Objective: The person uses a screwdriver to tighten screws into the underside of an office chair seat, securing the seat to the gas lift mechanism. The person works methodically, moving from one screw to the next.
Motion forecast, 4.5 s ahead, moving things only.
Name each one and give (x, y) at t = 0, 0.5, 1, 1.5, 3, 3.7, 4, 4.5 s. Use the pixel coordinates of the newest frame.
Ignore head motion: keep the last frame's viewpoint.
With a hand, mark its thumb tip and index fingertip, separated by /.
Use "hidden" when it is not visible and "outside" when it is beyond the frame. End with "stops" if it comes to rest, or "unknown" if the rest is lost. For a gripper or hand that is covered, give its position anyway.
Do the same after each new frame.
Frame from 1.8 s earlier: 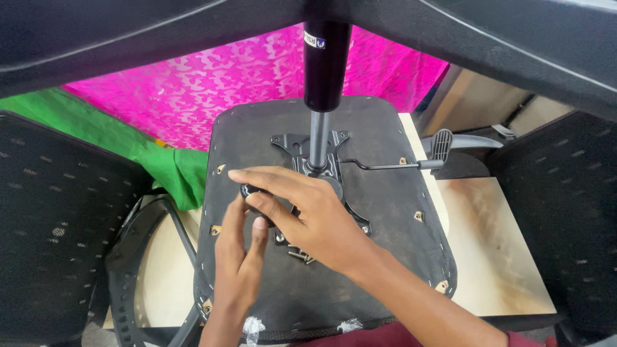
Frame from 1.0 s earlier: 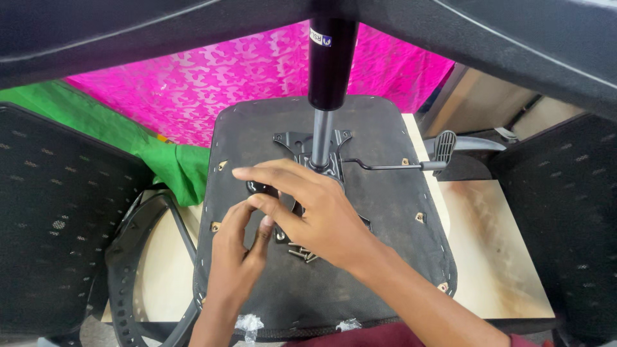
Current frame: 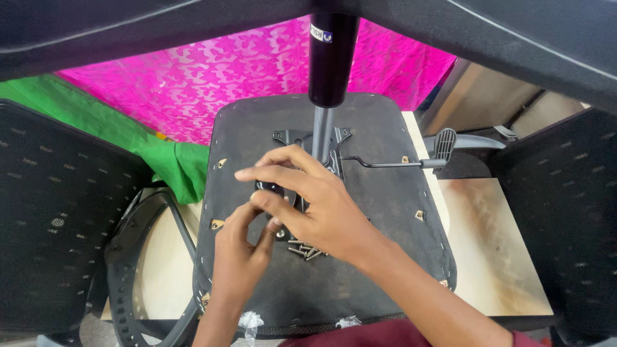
black-handled screwdriver: (270, 193) (263, 196) (268, 192) (270, 193) (272, 191) (270, 190) (268, 192) (282, 186)
right hand: (254, 200)/(241, 174) (253, 203)/(239, 173) (262, 204)/(246, 168) (267, 197)/(251, 169) (261, 199)/(252, 166) (268, 200)/(255, 167) (252, 212)/(259, 174) (254, 199)/(278, 165)

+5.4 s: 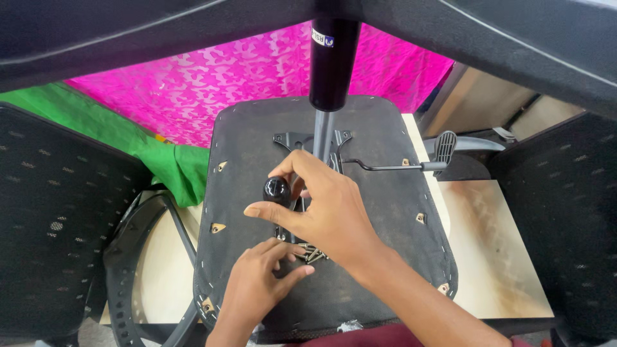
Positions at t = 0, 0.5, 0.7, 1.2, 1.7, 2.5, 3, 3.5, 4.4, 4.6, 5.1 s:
black-handled screwdriver: (278, 194) (344, 192) (393, 183) (359, 244) (356, 206) (384, 125) (384, 133) (380, 128) (378, 132) (377, 134) (381, 137)
silver screw: hidden hidden (312, 244) (313, 245) (321, 213) (355, 129) hidden hidden hidden hidden (342, 126)
left hand: (309, 270)/(301, 251) (316, 262)/(309, 249) (313, 260)/(305, 250) (314, 257)/(307, 250) (309, 226)/(305, 220) (356, 185)/(347, 180) stops
right hand: (250, 213)/(281, 184) (359, 136)/(350, 156) (371, 141)/(383, 154) (334, 265)/(346, 257) (321, 222)/(333, 206) (363, 131)/(368, 129) (354, 130)/(356, 119) (351, 131)/(354, 120) (354, 132)/(354, 125) (355, 138)/(355, 131) (357, 143)/(351, 128)

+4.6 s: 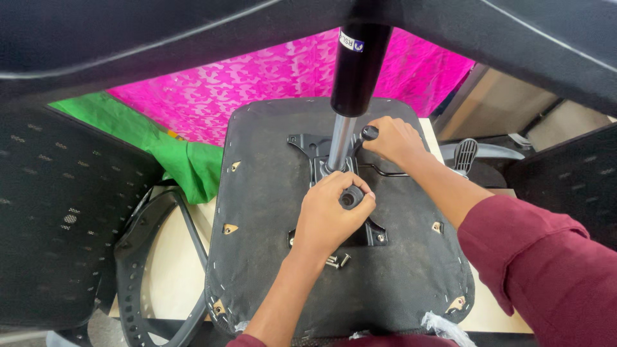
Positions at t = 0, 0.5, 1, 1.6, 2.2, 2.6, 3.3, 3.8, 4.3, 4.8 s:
black-handled screwdriver: (390, 141) (395, 144) (409, 140) (408, 89) (404, 98) (405, 94) (382, 88) (388, 94) stops
right hand: (368, 144)/(368, 137) (371, 149)/(364, 134) (387, 108)/(387, 88) (415, 67)/(454, 39) (407, 73)/(432, 59) (409, 66)/(437, 51) (382, 66)/(391, 43) (408, 50)/(406, 39) (398, 52)/(400, 29) (390, 63)/(396, 44)

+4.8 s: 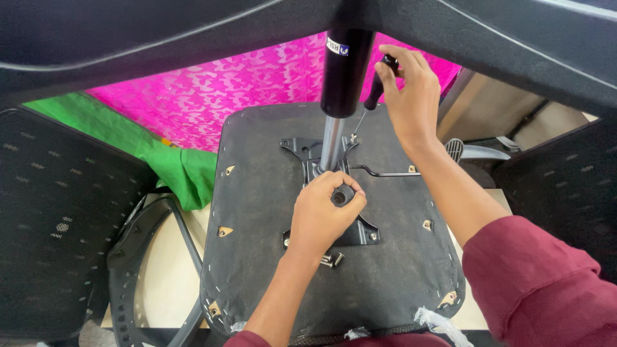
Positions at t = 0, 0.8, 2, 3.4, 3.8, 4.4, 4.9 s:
right hand: (379, 66)/(384, 48) (382, 68)/(390, 53) (389, 57)/(391, 35) (385, 62)/(388, 39) (375, 71)/(385, 57) (382, 59)/(386, 35) (377, 71)/(385, 54)

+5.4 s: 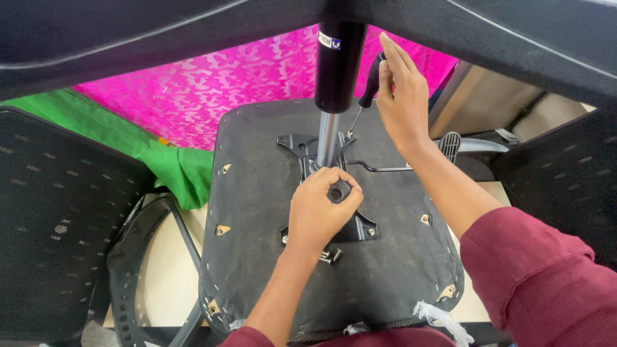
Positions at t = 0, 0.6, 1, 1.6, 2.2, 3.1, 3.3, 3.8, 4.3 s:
right hand: (380, 62)/(382, 36) (372, 66)/(378, 52) (377, 62)/(378, 40) (370, 73)/(376, 58) (374, 65)/(373, 42) (373, 59)/(376, 40) (367, 66)/(375, 52) (379, 61)/(379, 39) (367, 67)/(369, 48)

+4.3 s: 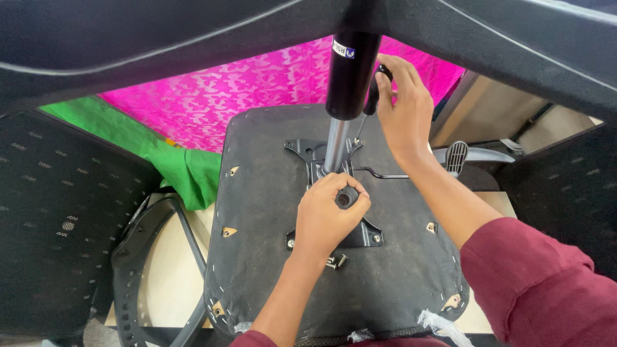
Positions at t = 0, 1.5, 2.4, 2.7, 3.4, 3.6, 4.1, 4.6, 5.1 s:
right hand: (379, 74)/(381, 55) (379, 70)/(381, 50) (379, 80)/(380, 63) (374, 82)/(378, 67) (377, 83)/(380, 70) (377, 76)/(373, 60) (377, 77)/(380, 59) (374, 81)/(379, 66) (380, 72)/(378, 52)

